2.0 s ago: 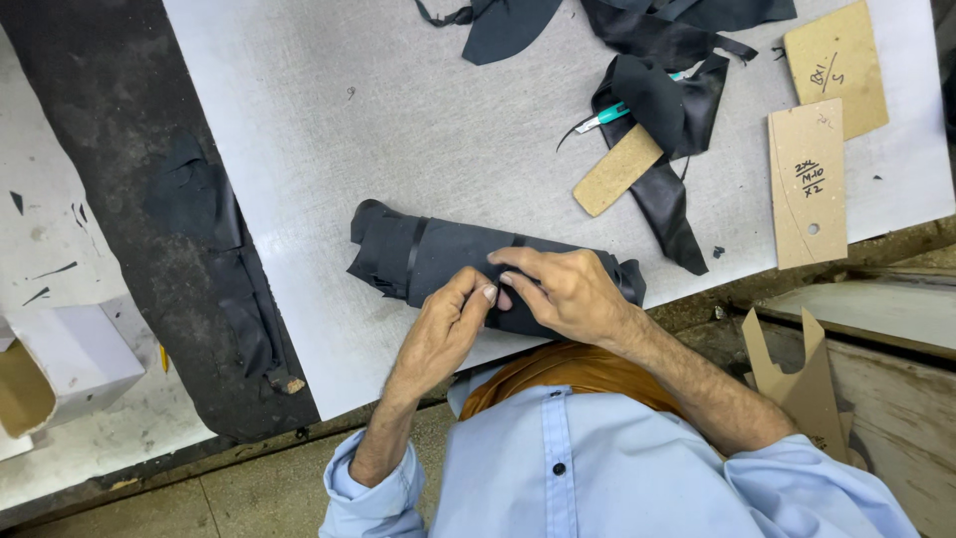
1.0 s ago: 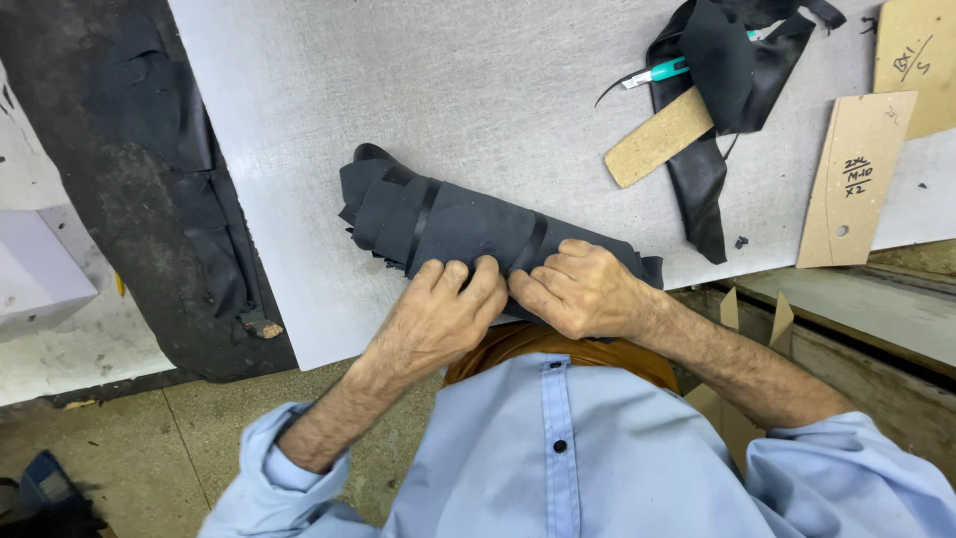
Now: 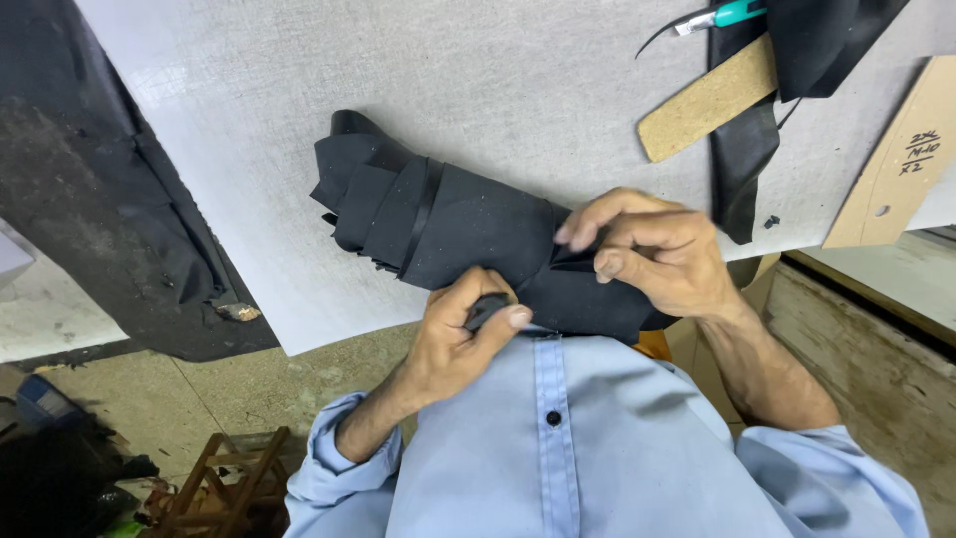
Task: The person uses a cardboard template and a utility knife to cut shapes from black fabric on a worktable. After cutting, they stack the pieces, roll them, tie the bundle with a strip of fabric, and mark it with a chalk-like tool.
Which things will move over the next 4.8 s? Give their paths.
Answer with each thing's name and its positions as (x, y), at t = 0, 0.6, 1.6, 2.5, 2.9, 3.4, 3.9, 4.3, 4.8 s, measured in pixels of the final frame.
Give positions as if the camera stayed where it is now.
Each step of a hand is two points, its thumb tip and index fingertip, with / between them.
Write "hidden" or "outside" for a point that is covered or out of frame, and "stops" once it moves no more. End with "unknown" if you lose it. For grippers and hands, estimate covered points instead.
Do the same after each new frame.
rolled black fabric bundle: (490, 239) (477, 239) (507, 234) (483, 262) (483, 269) (481, 269) (479, 263) (488, 258) (477, 247)
black fabric tie strip: (541, 272) (530, 288) (542, 262) (513, 277) (513, 282) (517, 273) (515, 286) (518, 279) (542, 272)
left hand: (516, 306)/(506, 311) (498, 311)/(499, 310) (510, 255)/(520, 281) (507, 294)/(502, 289) (527, 316)/(514, 305) (519, 298)/(513, 285) (514, 316)/(485, 319) (493, 315)/(477, 326) (523, 303)/(505, 320)
right hand: (586, 267)/(595, 274) (541, 274)/(560, 289) (530, 353)/(556, 338) (549, 290)/(522, 287) (523, 286)/(519, 270) (540, 287)/(529, 278) (532, 290)/(529, 286) (570, 259)/(578, 251) (538, 233)/(551, 254)

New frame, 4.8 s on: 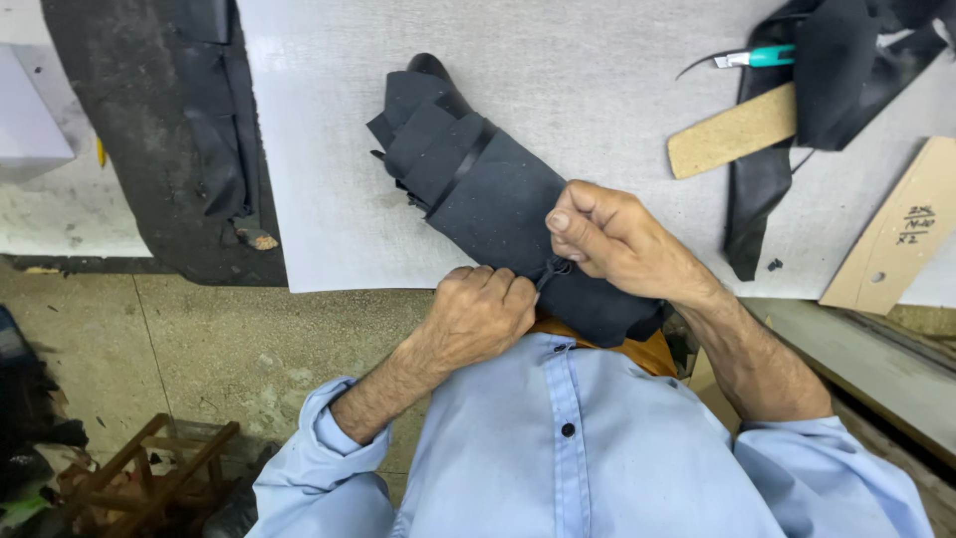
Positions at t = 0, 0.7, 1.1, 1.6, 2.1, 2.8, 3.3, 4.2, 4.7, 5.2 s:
rolled black fabric bundle: (508, 202) (523, 211) (535, 104) (510, 60) (446, 196) stops
black fabric tie strip: (553, 269) (550, 252) (519, 238) (482, 121) (468, 121) stops
small cardboard box with white lid: (30, 120) (30, 120) (30, 120) (30, 120) (30, 120) outside outside outside outside outside
left hand: (529, 294)/(508, 305) (502, 280)/(487, 269) (552, 247)/(479, 154) (533, 215)/(434, 102) (404, 281)/(358, 244) outside (8, 172)/outside (10, 163)/outside outside outside
right hand: (562, 214)/(568, 241) (560, 244)/(581, 153) (598, 196)/(605, 138) (605, 120)/(604, 124) (585, 149)/(601, 109) (348, 204)/(349, 187) (19, 162)/outside (124, 166)/(130, 150) (141, 176)/(153, 174) (142, 186)/(150, 183)

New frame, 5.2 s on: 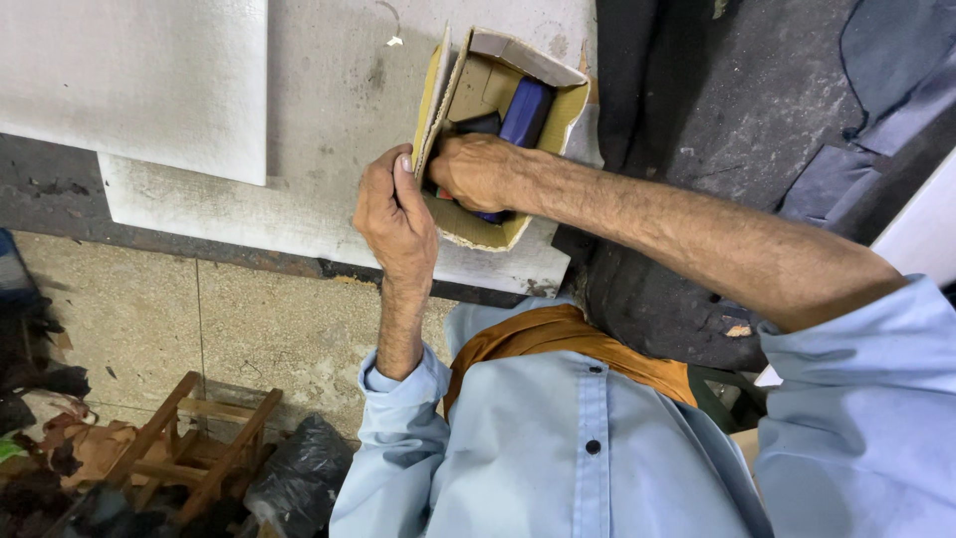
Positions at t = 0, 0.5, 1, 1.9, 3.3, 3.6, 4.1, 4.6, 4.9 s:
small pale yellow chalk: hidden hidden hidden (666, 274) (918, 405) (916, 382) outside outside outside
left hand: (401, 163)/(405, 149) (401, 162)/(406, 150) (400, 158)/(405, 146) (551, 263)/(545, 234) (920, 350)/outside (932, 340)/outside outside outside outside
right hand: (454, 189)/(459, 186) (450, 190)/(458, 184) (452, 185)/(455, 180) (656, 287)/(660, 254) (906, 405)/(926, 398) (911, 385)/(921, 374) outside outside outside

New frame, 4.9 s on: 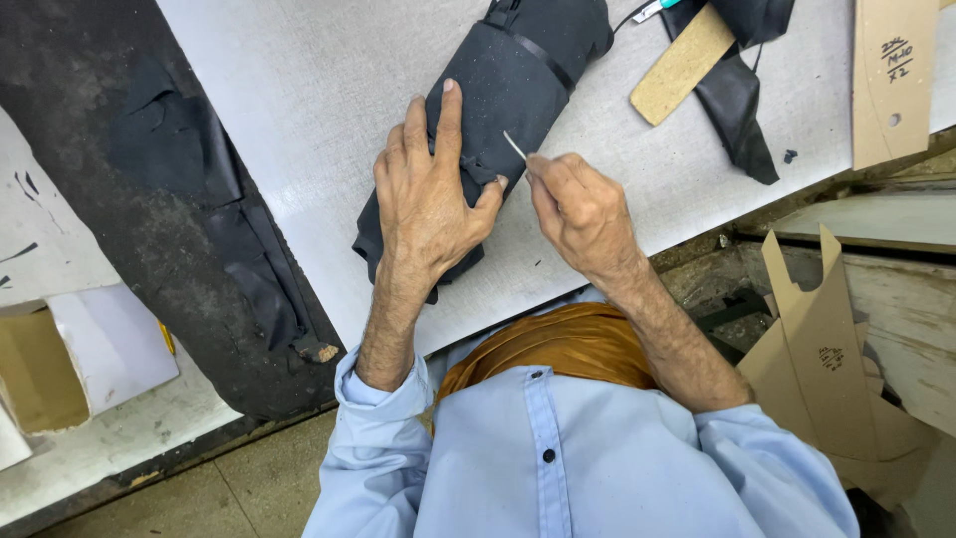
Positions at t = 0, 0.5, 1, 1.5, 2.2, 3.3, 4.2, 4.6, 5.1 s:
rolled black fabric bundle: (481, 127) (486, 132) (480, 140) (481, 130) (479, 131) (476, 133) (477, 125) (469, 119) (472, 110)
black fabric tie strip: (472, 172) (475, 184) (443, 154) (437, 142) (440, 145) (452, 149) (440, 142) (439, 135) (426, 122)
small pale yellow chalk: (529, 160) (562, 199) (546, 209) (521, 159) (521, 162) (517, 141) (552, 128) (477, 170) (590, 136)
left hand: (496, 185)/(450, 95) (494, 214)/(458, 87) (467, 215)/(454, 72) (459, 203)/(447, 65) (464, 204)/(449, 67) (473, 209)/(458, 71) (466, 199)/(446, 59) (462, 193)/(426, 82) (451, 173)/(412, 69)
right hand: (535, 177)/(533, 160) (563, 205)/(567, 196) (546, 221)/(550, 202) (535, 171)/(526, 165) (529, 171)/(532, 160) (520, 148)/(518, 133) (560, 134)/(567, 124) (504, 176)/(491, 167) (592, 141)/(594, 136)

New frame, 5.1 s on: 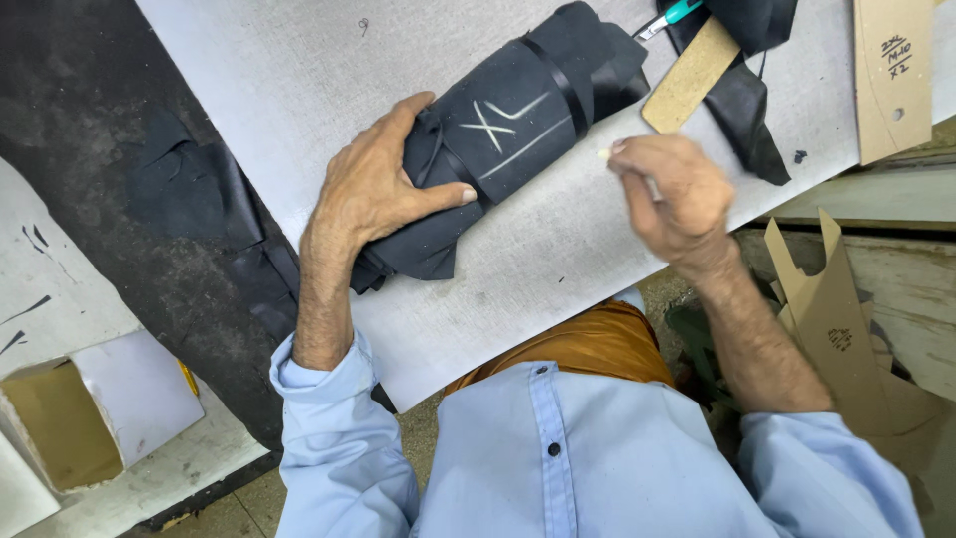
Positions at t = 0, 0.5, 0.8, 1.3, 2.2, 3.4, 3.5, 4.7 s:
black fabric tie strip: (441, 149) (431, 137) (428, 135) (428, 137) (419, 144) (418, 143) (417, 142) (429, 164)
small pale yellow chalk: (606, 154) (504, 175) (485, 161) (515, 171) (532, 143) (555, 146) (547, 143) (602, 174)
left hand: (468, 197)/(422, 98) (462, 187)/(418, 94) (463, 187)/(418, 96) (461, 190)/(418, 96) (456, 193)/(413, 101) (450, 192)/(412, 103) (452, 193)/(412, 104) (476, 204)/(395, 161)
right hand: (609, 159)/(611, 154) (511, 186)/(505, 170) (513, 181)/(497, 169) (520, 173)/(518, 157) (542, 154)/(540, 139) (561, 151)/(559, 141) (557, 149)/(555, 139) (586, 187)/(601, 160)

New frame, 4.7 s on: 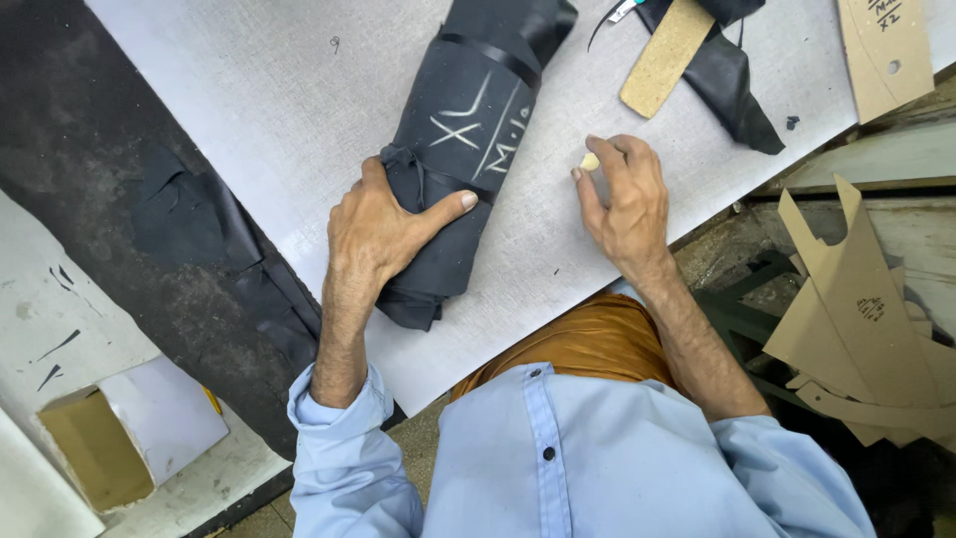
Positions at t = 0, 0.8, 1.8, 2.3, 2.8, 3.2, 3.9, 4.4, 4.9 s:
rolled black fabric bundle: (463, 142) (431, 240) outside outside outside outside hidden hidden hidden
black fabric tie strip: (415, 169) (431, 281) outside outside outside outside hidden hidden hidden
left hand: (464, 204)/(383, 170) (532, 319)/(421, 292) outside outside outside outside outside outside outside
right hand: (574, 176)/(588, 146) (467, 295)/(467, 190) outside outside outside outside outside outside outside

